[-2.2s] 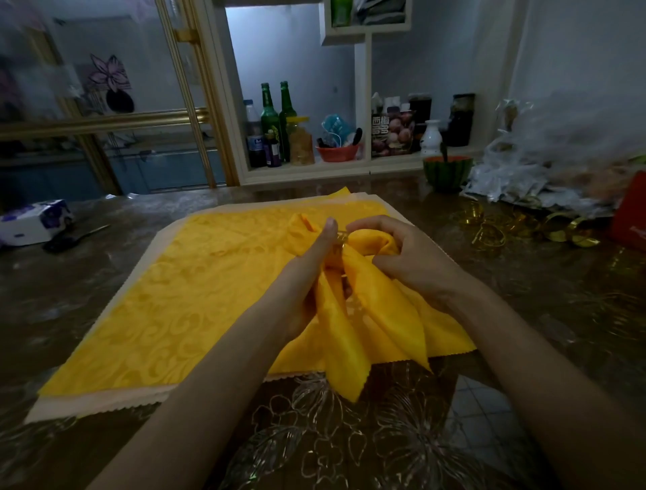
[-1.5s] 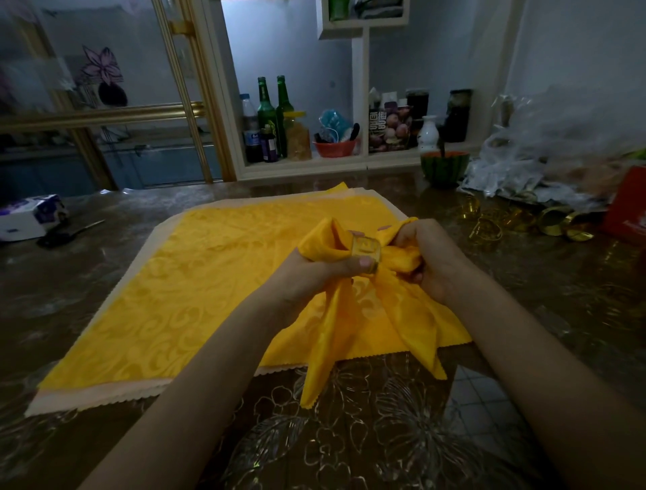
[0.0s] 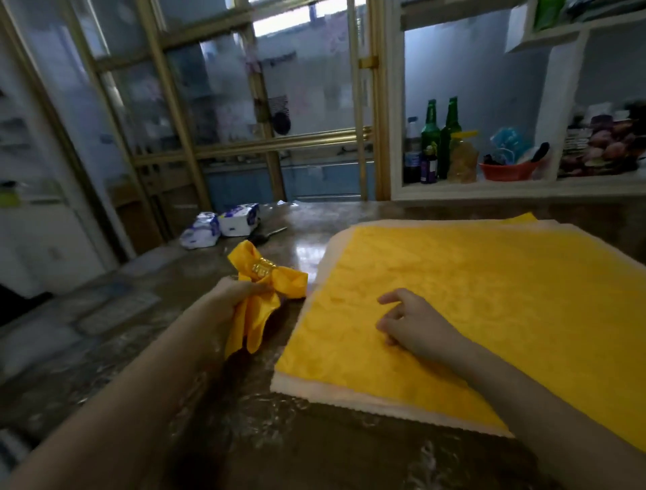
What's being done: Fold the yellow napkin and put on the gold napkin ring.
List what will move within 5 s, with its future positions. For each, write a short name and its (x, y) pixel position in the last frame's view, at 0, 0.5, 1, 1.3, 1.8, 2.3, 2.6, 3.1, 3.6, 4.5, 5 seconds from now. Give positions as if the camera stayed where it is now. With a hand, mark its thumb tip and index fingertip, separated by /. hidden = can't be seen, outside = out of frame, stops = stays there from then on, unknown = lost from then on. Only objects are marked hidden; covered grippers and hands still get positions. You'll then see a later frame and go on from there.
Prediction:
yellow patterned napkin: (485, 298) (485, 298) (485, 298) (485, 298) (492, 323) (574, 435) (469, 344) (461, 342) (443, 323) (464, 333) (423, 325)
left hand: (281, 288)/(266, 288) (273, 297)/(250, 281) (320, 279)/(286, 259) (557, 403)/(528, 340) (604, 395)/(605, 400) (517, 397)/(492, 406) (402, 298)/(378, 278) (459, 368)/(440, 331) (440, 343)/(423, 307) (479, 361)/(465, 320) (258, 379)/(249, 341)
right hand: (379, 319)/(375, 301) (346, 313)/(337, 304) (403, 259)/(395, 251) (534, 303)/(524, 291) outside outside outside (539, 385)/(518, 355) (524, 371)/(483, 318) (554, 350)/(532, 305) (468, 358)/(459, 322)

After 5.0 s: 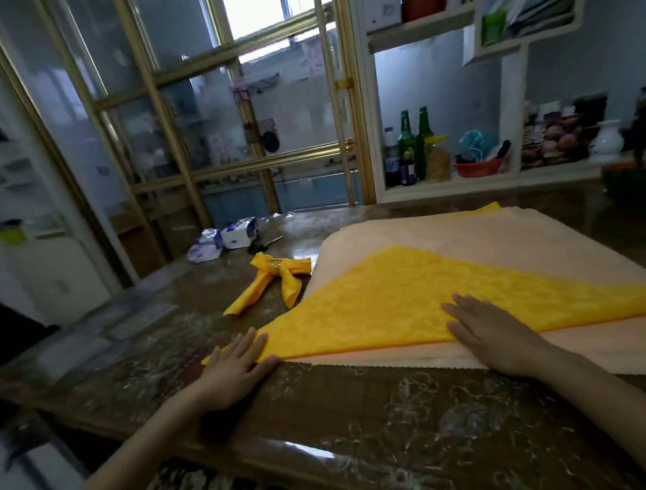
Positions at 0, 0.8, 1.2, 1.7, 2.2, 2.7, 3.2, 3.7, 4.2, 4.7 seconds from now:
yellow patterned napkin: (404, 298) (410, 291) (429, 332) (415, 347) (413, 347) (413, 348) (425, 355) (434, 362) (427, 365) (425, 363)
left hand: (273, 355)/(263, 328) (334, 320)/(355, 304) (389, 332)/(362, 342) (389, 286)/(374, 275) (399, 258)/(380, 259) (382, 260)/(394, 255) (394, 282)/(397, 281) (394, 276)/(396, 259) (407, 273)/(404, 271) (397, 273)/(402, 262)
right hand: (443, 321)/(436, 295) (515, 315)/(483, 298) (561, 374)/(519, 342) (430, 299)/(434, 289) (426, 296)/(423, 279) (427, 292)/(424, 277) (457, 284)/(452, 278) (428, 266)/(421, 253) (420, 272)/(415, 271) (419, 273)/(414, 272)

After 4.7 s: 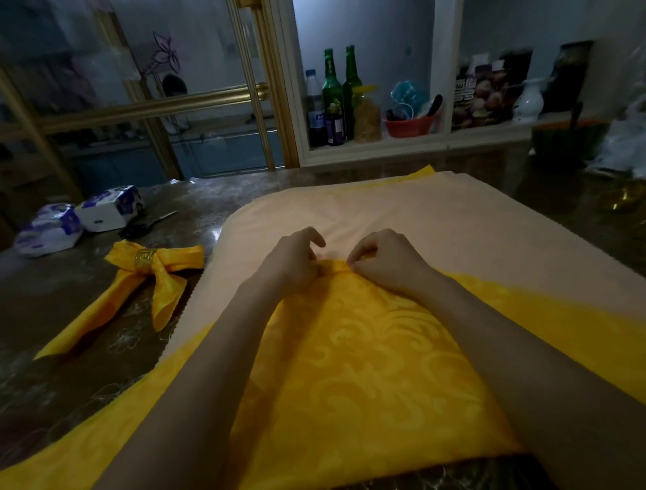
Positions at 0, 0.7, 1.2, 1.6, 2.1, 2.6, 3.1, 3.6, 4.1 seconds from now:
yellow patterned napkin: (358, 374) (357, 375) (358, 372) (350, 356) (352, 355) (357, 355) (362, 358) (357, 348) (355, 351)
left hand: (320, 262)/(327, 246) (327, 268)/(319, 264) (309, 283)/(313, 275) (312, 273)/(317, 265) (321, 272)/(325, 255) (329, 278)/(334, 269) (324, 286)/(324, 286) (316, 287)/(322, 275) (333, 303)/(319, 297)
right hand: (348, 262)/(343, 260) (341, 258)/(346, 264) (354, 271)/(345, 266) (360, 266)/(355, 262) (361, 268)/(357, 265) (364, 277)/(357, 278) (363, 273)/(364, 278) (378, 269)/(372, 255) (384, 290)/(383, 291)

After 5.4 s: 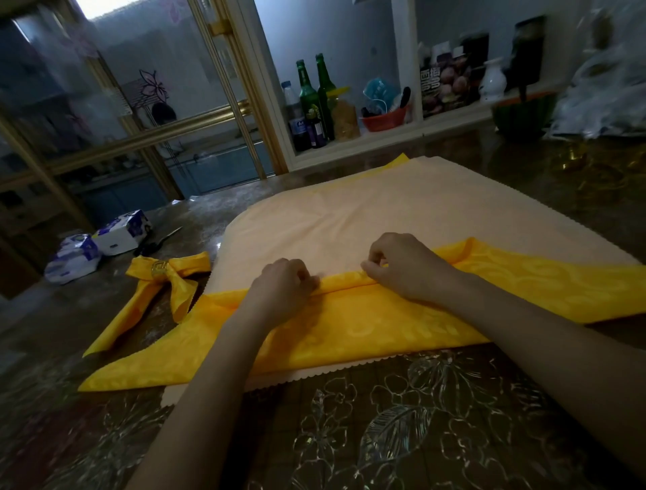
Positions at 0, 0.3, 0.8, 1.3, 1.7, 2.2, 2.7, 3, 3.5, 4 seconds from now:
yellow patterned napkin: (348, 318) (348, 317) (356, 293) (358, 296) (358, 288) (358, 289) (365, 292) (374, 294) (381, 304) (403, 299)
left hand: (318, 273)/(309, 277) (309, 282)/(305, 267) (303, 275)/(312, 266) (315, 285)/(320, 279) (323, 286)/(324, 276) (324, 280)/(330, 263) (345, 305)/(346, 273) (350, 301)/(355, 278) (378, 273)/(366, 272) (396, 292)/(373, 271)
right hand: (359, 258)/(364, 260) (365, 266)/(366, 252) (391, 249)/(383, 248) (393, 266)/(388, 264) (395, 265)/(385, 262) (393, 268)/(376, 246) (394, 277)/(388, 270) (375, 264)/(395, 278) (382, 295)/(377, 262) (434, 283)/(433, 248)

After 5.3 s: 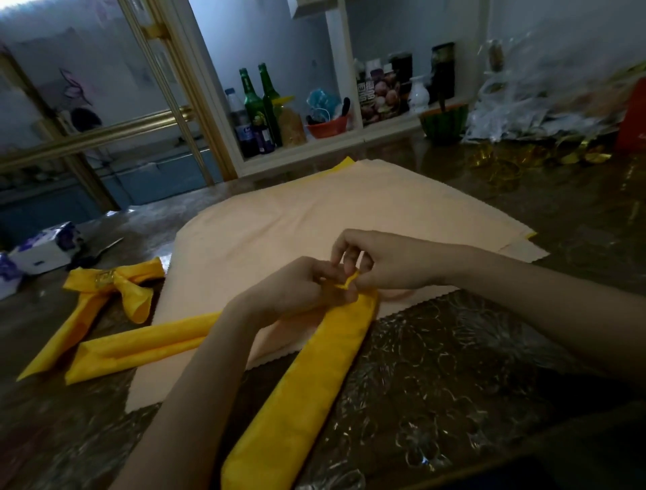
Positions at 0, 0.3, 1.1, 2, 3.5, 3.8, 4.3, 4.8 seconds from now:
yellow patterned napkin: (338, 303) (324, 298) (323, 269) (341, 293) (360, 241) (351, 253) stops
gold napkin ring: hidden hidden hidden hidden (484, 173) (401, 206) (396, 220) (400, 238)
left hand: (349, 289)/(360, 290) (310, 292)/(313, 284) (290, 277)/(276, 277) (346, 306)/(323, 319) (376, 237)/(357, 194) (390, 243)/(382, 228) (390, 241)/(391, 235) (389, 240)/(378, 215)
right hand: (342, 289)/(325, 262) (342, 306)/(332, 302) (346, 270)/(336, 272) (354, 297)/(346, 287) (487, 175)/(481, 177) (405, 219)/(402, 220) (404, 213)/(385, 214) (402, 242)/(398, 248)

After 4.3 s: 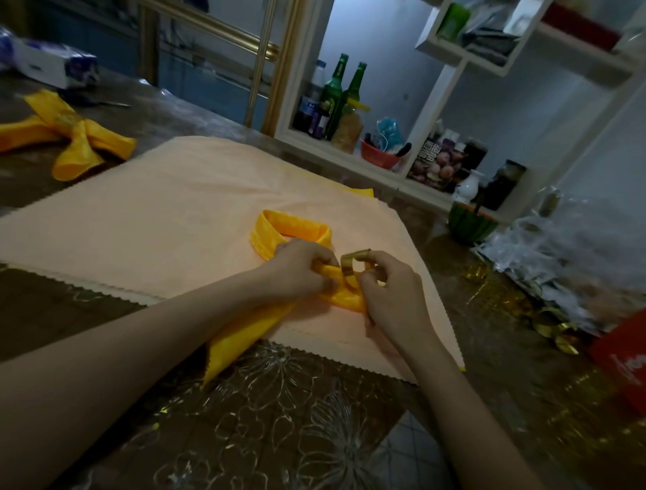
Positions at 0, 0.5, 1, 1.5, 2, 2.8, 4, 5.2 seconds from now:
yellow patterned napkin: (298, 258) (297, 259) (303, 260) (309, 267) (310, 267) (307, 272) (315, 271) (336, 246)
gold napkin ring: (356, 266) (347, 284) (348, 278) (324, 258) (331, 263) (334, 273) (318, 261) (347, 236)
left hand: (338, 280)/(342, 276) (338, 278)/(345, 249) (352, 293)/(359, 253) (319, 269)/(335, 238) (334, 280)/(349, 247) (332, 251)/(324, 246) (337, 291)/(335, 251) (330, 205)/(329, 216)
right hand: (367, 265)/(351, 253) (347, 289)/(338, 291) (347, 279)/(347, 285) (373, 269)/(372, 259) (348, 267)/(333, 251) (341, 273)/(330, 271) (342, 265)/(341, 252) (376, 254)/(378, 225)

